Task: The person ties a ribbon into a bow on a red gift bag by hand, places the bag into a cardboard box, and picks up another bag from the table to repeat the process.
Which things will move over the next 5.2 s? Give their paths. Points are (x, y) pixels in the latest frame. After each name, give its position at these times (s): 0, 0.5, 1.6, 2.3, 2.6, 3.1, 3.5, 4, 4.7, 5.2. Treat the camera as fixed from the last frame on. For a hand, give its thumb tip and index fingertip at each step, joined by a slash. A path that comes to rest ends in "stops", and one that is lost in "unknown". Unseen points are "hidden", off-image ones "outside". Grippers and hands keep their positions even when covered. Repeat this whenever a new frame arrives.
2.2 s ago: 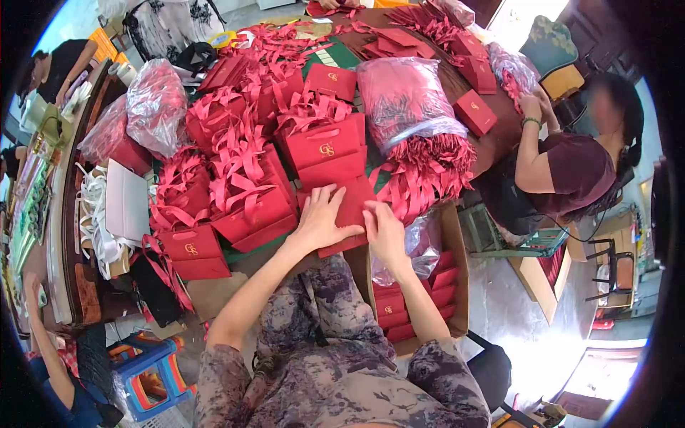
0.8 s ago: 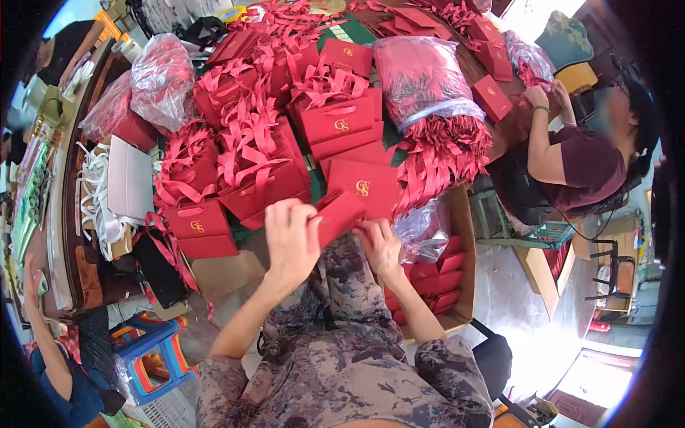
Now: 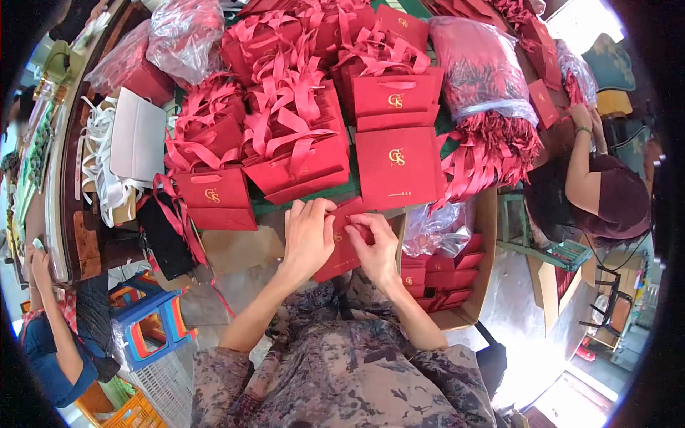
red paper gift bag with gold logo: (340, 241) (342, 239) (357, 251) (358, 261) (346, 254) (340, 249) (329, 252) (320, 252) (329, 250) (333, 245)
red satin ribbon: hidden (368, 232) (358, 231) (369, 249) (362, 236) (364, 227) (359, 231) (357, 221) (358, 215) (361, 225)
left hand: (329, 218)/(330, 209) (336, 224)/(341, 216) (361, 237)/(352, 231) (355, 249)/(350, 244) (347, 239)/(341, 231) (336, 230)/(330, 217) (314, 241)/(302, 224) (299, 248)/(294, 236) (305, 257)/(296, 243) (308, 239)/(309, 227)
right hand: (352, 227)/(355, 219) (356, 223)/(361, 218) (367, 224)/(363, 216) (366, 225)/(365, 224) (411, 207)/(405, 200) (396, 230)/(395, 226) (378, 262)/(383, 256) (329, 242)/(324, 234) (330, 239)/(325, 233) (333, 243)/(334, 234)

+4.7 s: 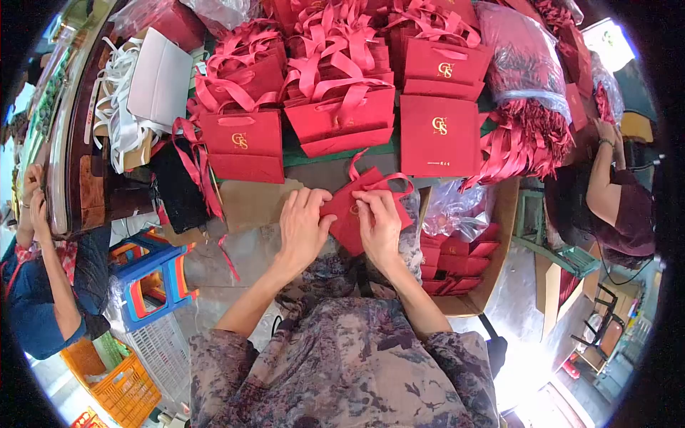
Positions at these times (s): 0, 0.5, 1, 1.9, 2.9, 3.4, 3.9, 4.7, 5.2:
red paper gift bag with gold logo: (361, 212) (365, 207) (376, 205) (383, 203) (395, 194) (381, 219) (382, 222) (366, 219) (358, 225)
red satin ribbon: (395, 179) (399, 189) (406, 189) (407, 190) (404, 182) (385, 215) (380, 230) (365, 227) (366, 195)
left hand: (333, 217)/(326, 200) (339, 198)/(343, 184) (352, 190)/(354, 184) (356, 191)/(361, 186) (356, 197)/(370, 183) (364, 207)/(372, 202) (354, 212)/(366, 206) (346, 206)/(354, 206) (356, 185)/(347, 184)
right hand: (363, 201)/(358, 194) (367, 205)/(369, 195) (363, 210)/(366, 204) (362, 206)/(368, 203) (365, 193)/(369, 193) (385, 192)/(385, 188) (366, 196)/(368, 194) (361, 189)/(362, 193) (377, 160)/(382, 155)

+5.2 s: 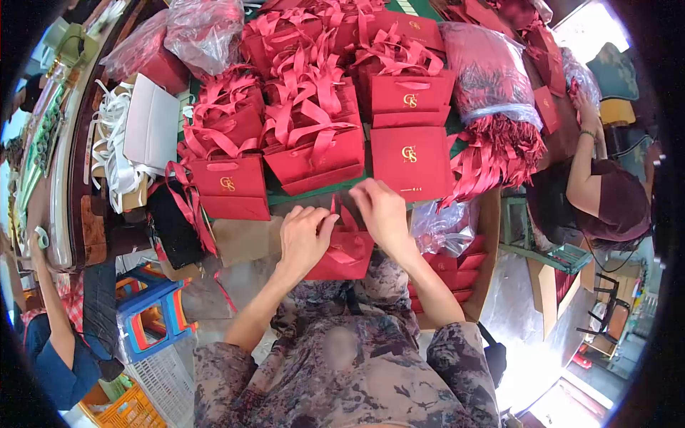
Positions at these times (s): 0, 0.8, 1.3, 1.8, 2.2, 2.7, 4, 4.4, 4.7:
red paper gift bag with gold logo: (339, 254) (345, 249) (354, 256) (288, 270) (332, 249) stops
red satin ribbon: (345, 226) (347, 211) (377, 201) (320, 216) (337, 206) (335, 192) (324, 194) (318, 199) (322, 201)
red satin ribbon: hidden hidden hidden hidden (447, 195) (437, 214) (402, 222) (400, 222) (393, 226)
left hand: (335, 218)/(327, 217) (342, 216)/(341, 209) (339, 266)/(334, 225) (283, 284)/(275, 255) (360, 271)/(357, 246) (345, 242)/(353, 223) (338, 233)/(337, 219) stops
right hand: (352, 193)/(357, 188) (351, 204)/(346, 200) (399, 176)/(391, 171) (433, 208)/(432, 202) (452, 202)/(460, 197) (422, 239)/(422, 232) (353, 230)/(353, 219) (352, 234)/(357, 233) (351, 234)/(354, 235)

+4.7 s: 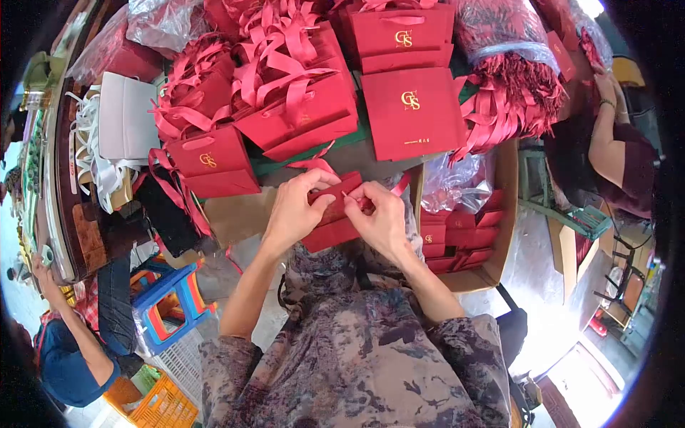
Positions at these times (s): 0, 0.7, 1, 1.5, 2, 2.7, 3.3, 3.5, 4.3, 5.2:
red paper gift bag with gold logo: (332, 213) (332, 214) (338, 214) (337, 218) (339, 216) (336, 210) (314, 210) (314, 210) (318, 212) (327, 219)
red satin ribbon: (399, 186) (394, 189) (398, 188) (358, 208) (353, 208) (374, 186) (386, 198) (370, 211) (365, 204) (361, 197)
left hand: (331, 197)/(333, 183) (331, 198)/(337, 186) (333, 195)/(335, 185) (348, 209)/(352, 206) (344, 209)/(346, 206) (334, 190)/(326, 181) (365, 241)/(359, 231) (343, 233)/(339, 227) (291, 213)/(289, 200) (294, 204)/(295, 203)
right hand: (350, 198)/(355, 199) (345, 196)/(351, 194) (346, 197)/(355, 194) (359, 194)/(356, 188) (353, 196)/(352, 193) (412, 204)/(410, 192) (366, 227)/(364, 225) (360, 237)/(366, 232) (318, 202)/(321, 200) (318, 214)/(324, 212)

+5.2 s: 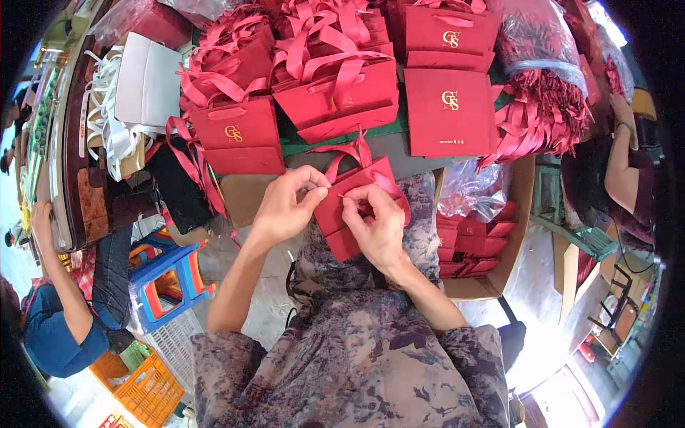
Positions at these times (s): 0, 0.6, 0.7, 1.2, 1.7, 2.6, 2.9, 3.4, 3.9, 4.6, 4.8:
red paper gift bag with gold logo: (354, 209) (355, 212) (355, 212) (358, 196) (356, 197) (359, 208) (360, 209) (362, 204) (372, 195) (402, 172) (474, 91)
red satin ribbon: (348, 150) (348, 152) (349, 151) (353, 149) (354, 150) (348, 158) (360, 151) (363, 146) (382, 147) (414, 81) (468, 13)
red satin ribbon: (394, 190) (396, 191) (396, 191) (391, 187) (395, 193) (363, 226) (366, 226) (367, 222) (392, 209) (424, 100) (477, 24)
left hand: (322, 190)/(322, 189) (323, 189)/(331, 185) (325, 190)/(331, 186) (329, 199)/(335, 192) (332, 200)/(334, 191) (344, 196)/(333, 187) (345, 178)/(339, 173) (358, 172)/(354, 166) (361, 211)/(341, 166) (389, 186)/(374, 137) (442, 113)/(410, 54)
right hand: (347, 203)/(354, 201) (347, 203)/(353, 198) (345, 203)/(351, 198) (338, 202)/(349, 198) (342, 199)/(350, 192) (355, 168)/(354, 166) (400, 147)/(401, 142) (373, 166)/(373, 163) (399, 138)/(394, 135) (452, 167)/(453, 143) (515, 93)/(513, 65)

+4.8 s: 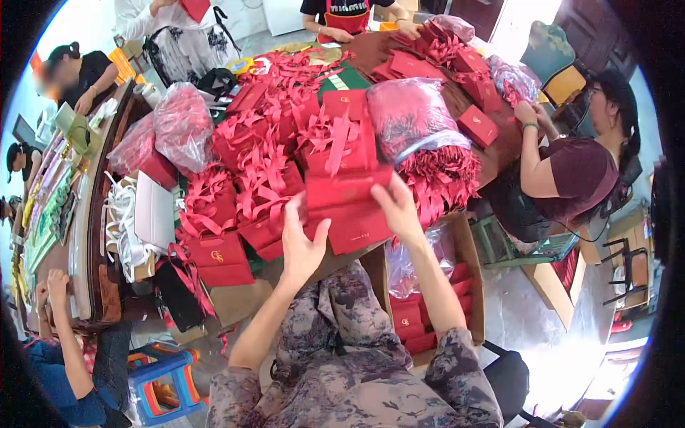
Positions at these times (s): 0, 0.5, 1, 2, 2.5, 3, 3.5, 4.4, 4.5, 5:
red paper gift bag with gold logo: (349, 199) (335, 171) stops
red paper gift bag with gold logo: (359, 233) (359, 233) (359, 233) (361, 224) (354, 252) (315, 294) (316, 295) (320, 291) (322, 290) (326, 294)
red satin ribbon: (338, 148) (329, 136) hidden hidden hidden hidden hidden hidden hidden hidden
red satin ribbon: (336, 158) (333, 143) hidden hidden hidden hidden hidden hidden hidden hidden
red satin ribbon: hidden hidden (403, 236) (419, 243) (378, 266) (335, 273) (331, 276) (330, 275) (325, 274) (339, 287)
left hand: (328, 220)/(303, 193) (346, 250)/(339, 222) (344, 263)/(339, 237) (366, 230)/(345, 197) (343, 247)/(338, 236) (302, 277)/(308, 267) (303, 278)/(312, 267) (314, 278)/(310, 270) (318, 280)/(312, 272) (324, 287)/(325, 284)
right hand: (372, 188)/(369, 170) (356, 168)/(366, 152) (409, 252)/(407, 242) (423, 268)/(423, 265) (369, 265)/(370, 257) (327, 270)/(329, 269) (323, 273)/(326, 271) (324, 275)/(325, 269) (332, 268)/(329, 260) (330, 276)/(327, 274)

